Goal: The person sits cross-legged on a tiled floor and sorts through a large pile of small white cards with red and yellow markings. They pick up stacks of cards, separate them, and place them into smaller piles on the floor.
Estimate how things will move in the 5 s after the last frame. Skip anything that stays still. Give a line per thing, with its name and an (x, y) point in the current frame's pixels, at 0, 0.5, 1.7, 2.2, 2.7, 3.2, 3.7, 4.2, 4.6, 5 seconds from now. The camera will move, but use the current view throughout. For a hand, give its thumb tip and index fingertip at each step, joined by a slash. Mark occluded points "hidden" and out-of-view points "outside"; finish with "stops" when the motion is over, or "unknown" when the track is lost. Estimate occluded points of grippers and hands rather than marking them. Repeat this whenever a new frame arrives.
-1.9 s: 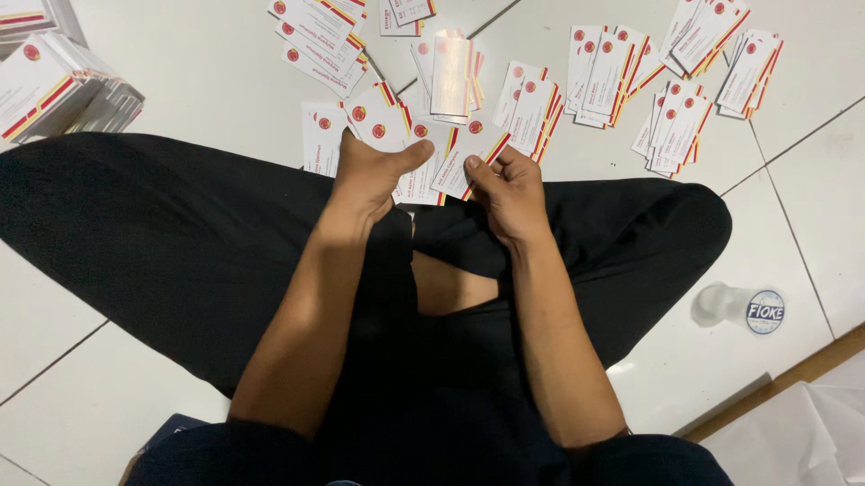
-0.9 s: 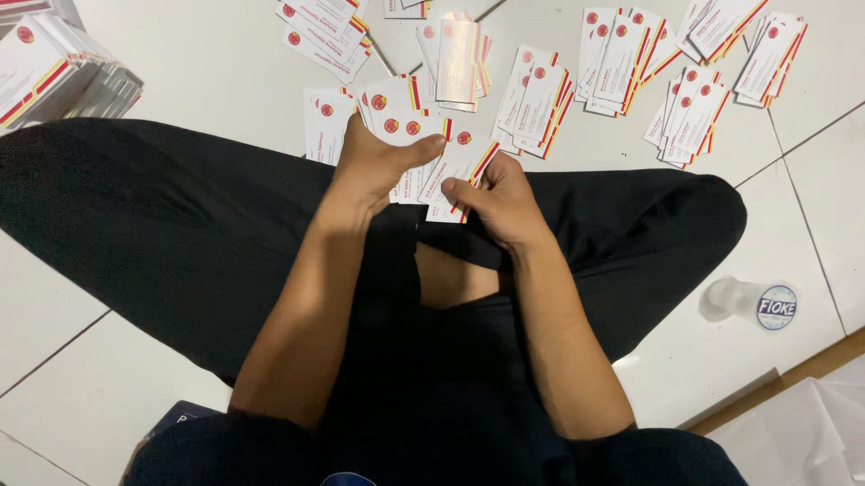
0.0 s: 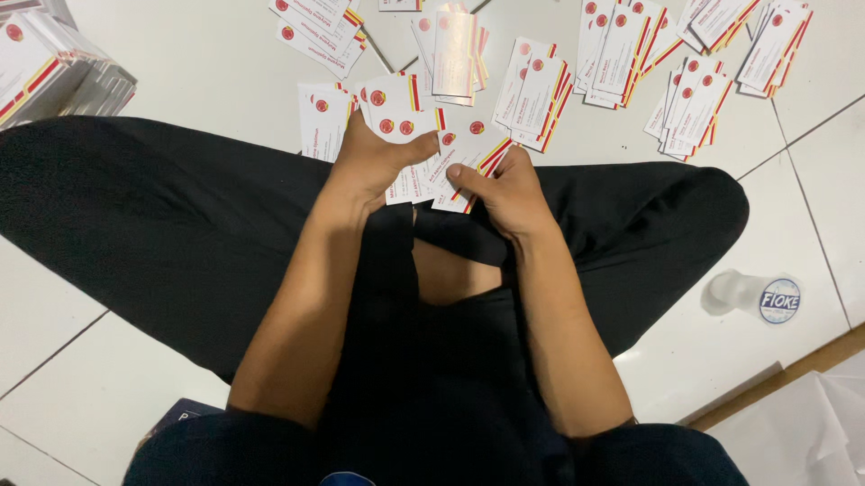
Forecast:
stack of white business cards: (396, 127) (394, 123) (400, 124) (411, 140) (407, 128) (405, 125) (416, 127) (403, 110) (413, 123) (426, 105)
small bunch of white cards: (466, 165) (463, 155) (445, 145) (459, 149) (454, 143) (450, 150) (446, 160) (480, 78) outside outside
left hand: (453, 136)/(429, 98) (447, 136)/(421, 96) (461, 135)/(442, 96) (458, 161)/(442, 105) (460, 141)/(445, 90) (457, 142)/(439, 112) (467, 146)/(456, 119) (428, 83)/(434, 92) (427, 106)/(445, 114) (440, 88)/(442, 86)
right hand: (440, 167)/(444, 143) (439, 150)/(443, 132) (447, 170)/(454, 127) (462, 166)/(479, 130) (460, 169)/(456, 135) (448, 202)/(462, 142) (449, 206)/(462, 149) (484, 133)/(481, 70) outside (494, 41)/outside

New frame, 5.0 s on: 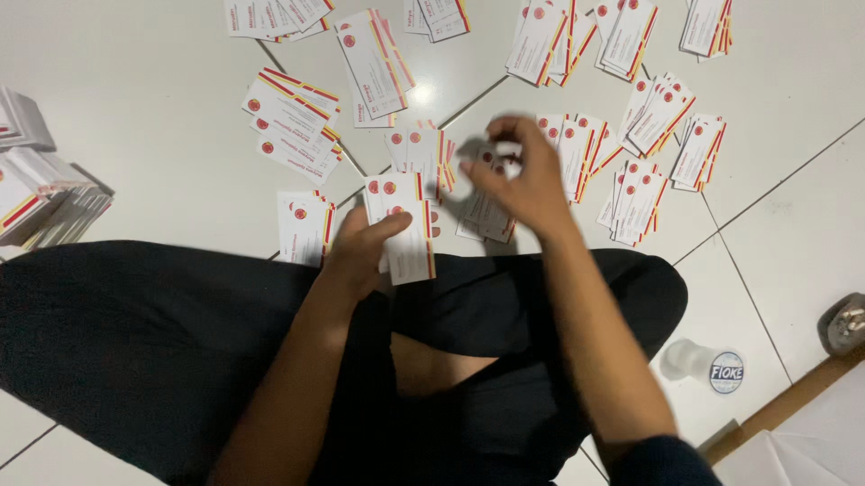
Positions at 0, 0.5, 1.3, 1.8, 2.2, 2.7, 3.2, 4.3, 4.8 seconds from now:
stack of white business cards: (401, 225) (405, 244) (389, 239) (388, 236) (379, 234) (388, 231) (399, 248) (403, 247) (415, 258)
small bunch of white cards: hidden (456, 237) (448, 245) (454, 235) (444, 235) (452, 226) (437, 248) (430, 258) (434, 252)
left hand: (414, 216)/(415, 203) (417, 243)/(421, 231) (427, 254)/(411, 216) (424, 250)/(410, 212) (416, 234)/(402, 204) (404, 219)/(402, 207) (438, 263)/(426, 234) (447, 271)/(440, 233) (453, 279)/(451, 244)
right hand: (462, 167)/(489, 131) (435, 243)/(436, 242) (430, 265)/(438, 237) (439, 254)/(446, 236) (434, 258)/(437, 237) (449, 245)/(447, 221) (441, 278)/(435, 233) (425, 331)/(449, 273) (429, 314)/(458, 265)

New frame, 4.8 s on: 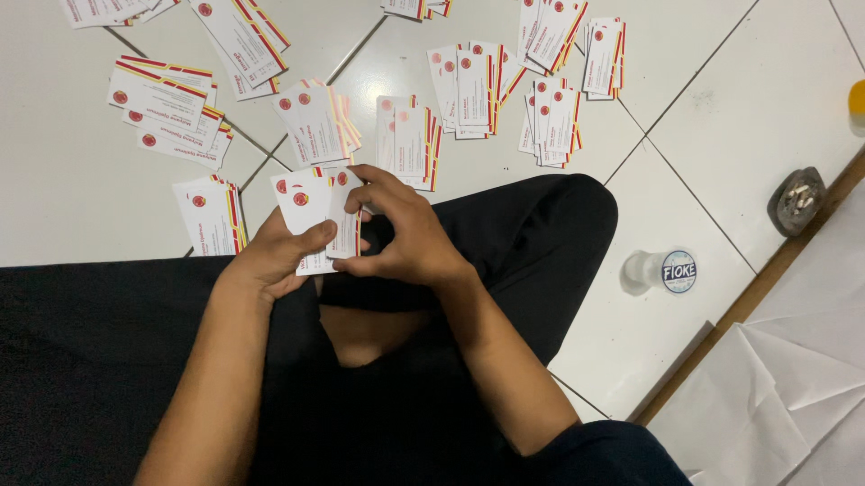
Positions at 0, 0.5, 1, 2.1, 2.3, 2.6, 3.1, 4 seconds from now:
stack of white business cards: (307, 216) (304, 218) (286, 206) (217, 201) (206, 198) (189, 187) (244, 189) (278, 212)
small bunch of white cards: (345, 213) (344, 222) (340, 224) (180, 2) outside (130, 0) stops
small bunch of white cards: hidden hidden hidden hidden hidden hidden (315, 182) (340, 220)
left hand: (350, 228)/(347, 197) (361, 245)/(348, 200) (326, 205)/(320, 197) (197, 185)/(219, 165) (191, 179)/(208, 168) (177, 162)/(179, 149) (229, 150)/(254, 156) (311, 209)/(292, 185)
right hand: (333, 269)/(350, 212) (333, 272)/(345, 221) (331, 274)/(331, 228) (186, 63)/outside (134, 30)/outside (84, 12)/outside (312, 193)/(318, 162) (317, 224)/(325, 196)

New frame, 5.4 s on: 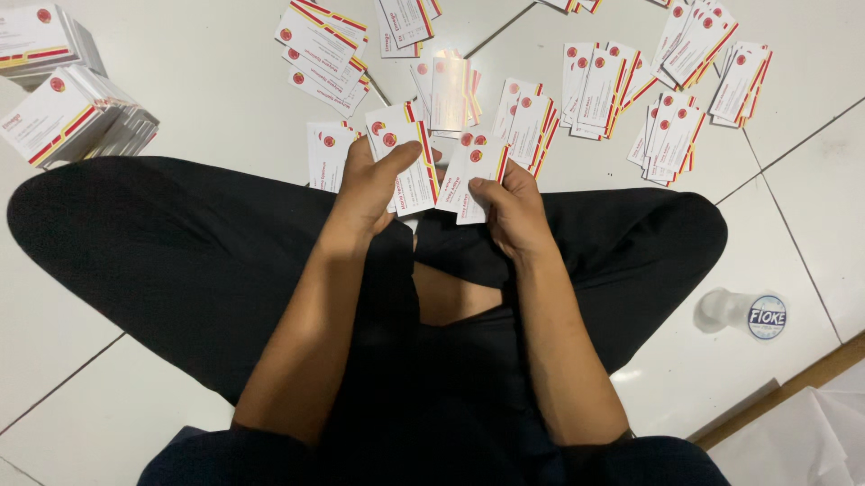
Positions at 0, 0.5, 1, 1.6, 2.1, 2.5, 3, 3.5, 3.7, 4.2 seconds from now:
stack of white business cards: (403, 155) (408, 172) (408, 169) (426, 184) (424, 178) (403, 146) (389, 123) (391, 135) (390, 138) (393, 156)
small bunch of white cards: (473, 175) (452, 185) (437, 191) (463, 175) (459, 155) outside hidden hidden hidden hidden
small bunch of white cards: hidden hidden hidden hidden hidden hidden hidden (447, 151) (445, 152) (455, 172)
left hand: (430, 142)/(426, 131) (447, 181)/(443, 146) (448, 149)/(440, 143) (474, 192)/(470, 178) (468, 180)/(458, 178) (398, 117)/(434, 134) (391, 94)/(405, 97) (390, 106)/(396, 118) (402, 125)/(403, 121) (424, 136)/(409, 124)
right hand: (460, 177)/(464, 158) (453, 192)/(454, 157) (430, 236)/(459, 183) (444, 227)/(474, 183) (440, 212)/(467, 168) (426, 10)/outside unknown

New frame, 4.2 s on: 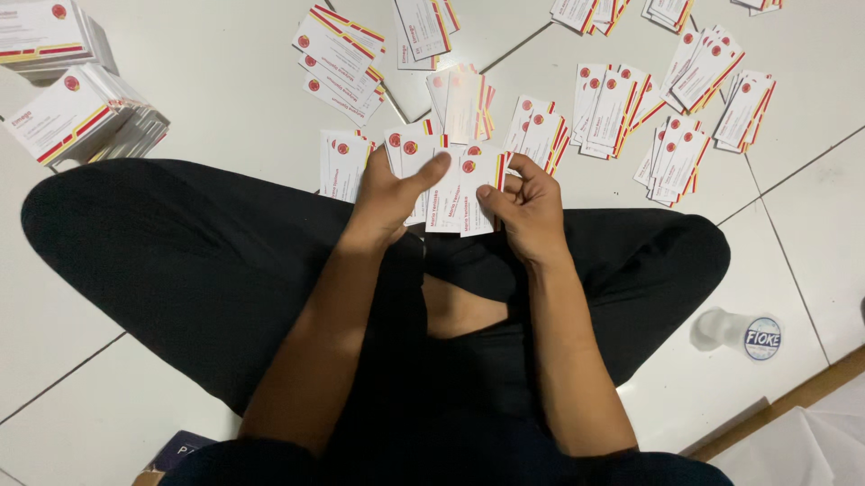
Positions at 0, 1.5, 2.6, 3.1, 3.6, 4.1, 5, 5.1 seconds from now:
stack of white business cards: (416, 173) (438, 182) (425, 206) (431, 203) (436, 192) (434, 185) stops
small bunch of white cards: (476, 190) (493, 178) (479, 208) (478, 220) (489, 208) (475, 203) (603, 117) (679, 91)
left hand: (449, 156)/(433, 142) (462, 188)/(451, 165) (453, 214)/(436, 200) (474, 211)/(450, 198) (469, 203)/(450, 175) (476, 202)/(460, 166) (462, 177)/(459, 182) (461, 177)/(459, 181)
right hand: (474, 189)/(484, 162) (498, 172)/(503, 153) (488, 206)/(497, 191) (468, 216)/(469, 200) (486, 203)/(493, 175) (491, 205)/(490, 162) (629, 127)/(648, 85) (704, 91)/(729, 68)

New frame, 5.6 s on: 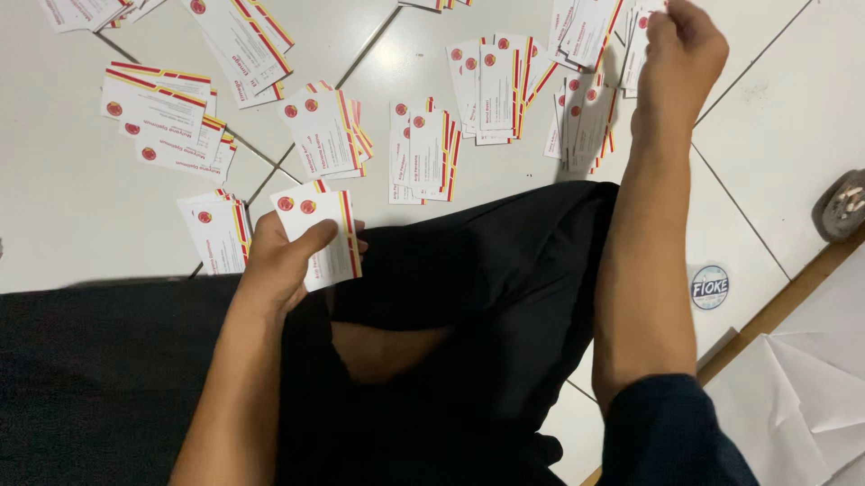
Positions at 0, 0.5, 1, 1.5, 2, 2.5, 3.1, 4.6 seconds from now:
stack of white business cards: (319, 234) (308, 242) (302, 245) (303, 251) (286, 240) (299, 234) (286, 245) (301, 233)
small bunch of white cards: hidden (364, 229) (363, 246) (376, 227) (366, 231) (378, 209) (358, 247) (362, 213)
left hand: (335, 227)/(342, 207) (327, 211)/(328, 209) (335, 231)/(321, 209) (318, 224)/(324, 209) (329, 230)/(307, 196) (321, 211)/(307, 188) (346, 224)/(313, 197) (356, 217)/(327, 188)
right hand: (650, 27)/(646, 4) (345, 248)/(351, 227) (348, 253)/(346, 231) (363, 234)/(368, 208) (352, 237)/(357, 209) (368, 215)/(374, 186) (345, 260)/(350, 229) (360, 235)/(378, 156)

